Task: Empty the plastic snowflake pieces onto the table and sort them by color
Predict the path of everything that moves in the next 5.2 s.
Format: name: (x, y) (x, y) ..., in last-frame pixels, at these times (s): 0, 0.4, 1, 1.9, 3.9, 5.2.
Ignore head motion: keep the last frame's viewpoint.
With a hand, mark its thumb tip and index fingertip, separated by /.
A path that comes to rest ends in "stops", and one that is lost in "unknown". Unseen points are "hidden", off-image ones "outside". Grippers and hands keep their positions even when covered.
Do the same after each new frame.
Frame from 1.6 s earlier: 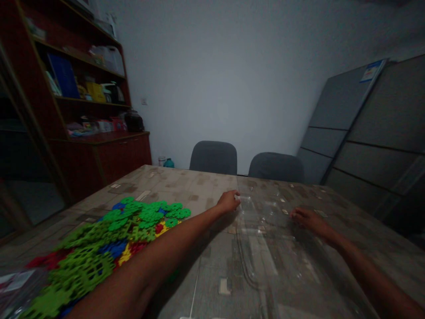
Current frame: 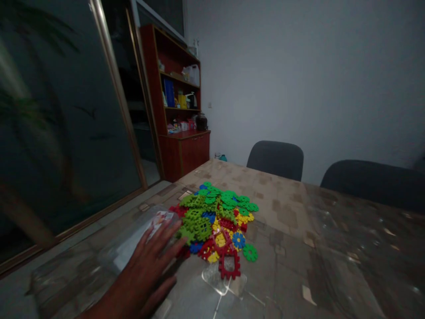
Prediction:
pile of colorful plastic snowflake pieces: (216, 226) (216, 226) (213, 224) (209, 237) (208, 239) (214, 237)
medium clear lid with red label: hidden hidden hidden (187, 184) (196, 185) (196, 185)
large clear lid with long red label: (136, 244) (134, 245) (141, 241) (137, 253) (138, 250) (140, 236)
left hand: (167, 268)/(185, 241) (142, 256)/(158, 223) (130, 240)/(142, 218) (184, 189)/(188, 182) (137, 253)/(152, 218) (179, 181)/(183, 186)

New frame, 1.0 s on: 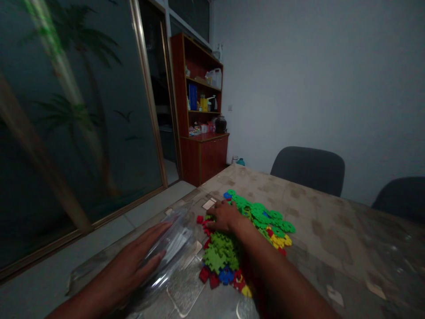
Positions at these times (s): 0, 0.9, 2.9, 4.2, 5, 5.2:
pile of colorful plastic snowflake pieces: (242, 241) (238, 256) (238, 260) (244, 257) (238, 252) (238, 252)
medium clear lid with red label: hidden (213, 192) (223, 194) (223, 194) (223, 188) (222, 186)
large clear lid with long red label: (169, 253) (165, 263) (166, 262) (169, 248) stops
left hand: (160, 250)/(171, 226) (209, 196)/(213, 189) (166, 266)/(179, 227) (206, 188)/(208, 193) (215, 189)/(222, 183) (216, 185)/(222, 179)
right hand: (205, 225)/(208, 215) (221, 209)/(223, 203) (218, 219)/(219, 212) (222, 228)/(224, 229) (225, 203)/(225, 198) (223, 204)/(223, 198)

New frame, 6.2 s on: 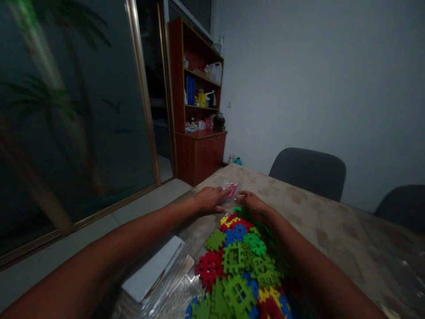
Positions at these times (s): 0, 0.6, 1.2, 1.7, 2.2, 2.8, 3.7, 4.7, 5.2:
pile of colorful plastic snowflake pieces: (238, 266) (236, 264) (247, 287) (257, 298) (254, 300) (252, 288) (255, 283) (271, 313) (269, 313)
medium clear lid with red label: (229, 191) (225, 184) (226, 195) (225, 191) (226, 203) (228, 195) (223, 195) (217, 224) (217, 224)
large clear lid with long red label: (153, 269) (153, 269) (153, 269) (153, 269) (153, 269) (153, 269) (153, 269) (149, 268) (136, 232)
left hand: (225, 211)/(231, 189) (220, 190)/(219, 184) (217, 205)/(216, 204) (212, 197)/(213, 199) (208, 213)/(217, 210) (216, 207)/(218, 197) (210, 202)/(214, 199) (144, 307)/(168, 247) (129, 226)/(139, 208)
right hand: (229, 199)/(230, 195) (213, 213)/(212, 206) (228, 267)/(224, 251) (250, 237)/(249, 235) (246, 240)/(243, 226) (236, 199)/(237, 197) (233, 203)/(235, 199) outside/(222, 308) outside/(242, 310)

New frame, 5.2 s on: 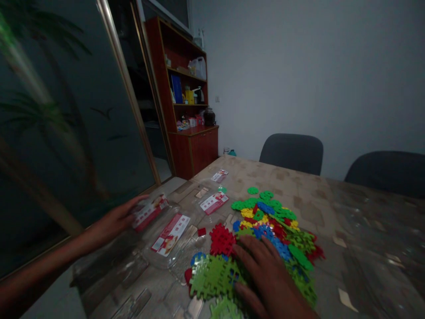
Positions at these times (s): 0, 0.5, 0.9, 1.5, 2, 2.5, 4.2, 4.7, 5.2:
pile of colorful plastic snowflake pieces: (252, 250) (249, 250) (259, 253) (278, 251) (271, 249) (272, 251) (267, 242) stops
medium clear lid with red label: (213, 203) (213, 203) (213, 203) (213, 203) (213, 203) (213, 203) (195, 190) (189, 189) (190, 192)
large clear lid with long red label: (149, 213) (155, 225) (162, 238) stops
right hand: (243, 282)/(233, 250) (274, 309)/(269, 270) (283, 306)/(271, 271) (333, 272)/(329, 258) (321, 263)/(312, 249) (312, 267)/(302, 249) (309, 271)/(299, 253) unknown

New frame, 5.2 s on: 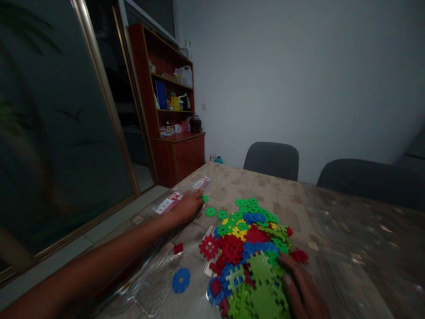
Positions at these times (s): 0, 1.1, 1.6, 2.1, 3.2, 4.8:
pile of colorful plastic snowflake pieces: (247, 253) (251, 266) (247, 265) (246, 255) (256, 284) (267, 292)
left hand: (199, 205)/(206, 204) (234, 318)/(239, 263) (224, 217)/(217, 204) (236, 214)/(232, 203) (257, 226)/(258, 227) (289, 214)/(286, 208)
right hand: (287, 282)/(277, 261) (282, 309)/(274, 277) (269, 221)/(265, 217) (242, 208)/(244, 203) outside (323, 311)/(322, 276)

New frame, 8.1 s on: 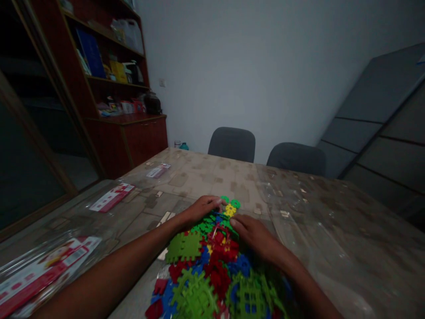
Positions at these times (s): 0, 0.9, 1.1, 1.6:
left hand: (223, 200)/(226, 207) (222, 201)/(225, 210) (217, 193)/(223, 201) (219, 207)/(218, 203)
right hand: (231, 221)/(227, 227) (210, 238)/(213, 219) (233, 214)/(226, 209) unknown

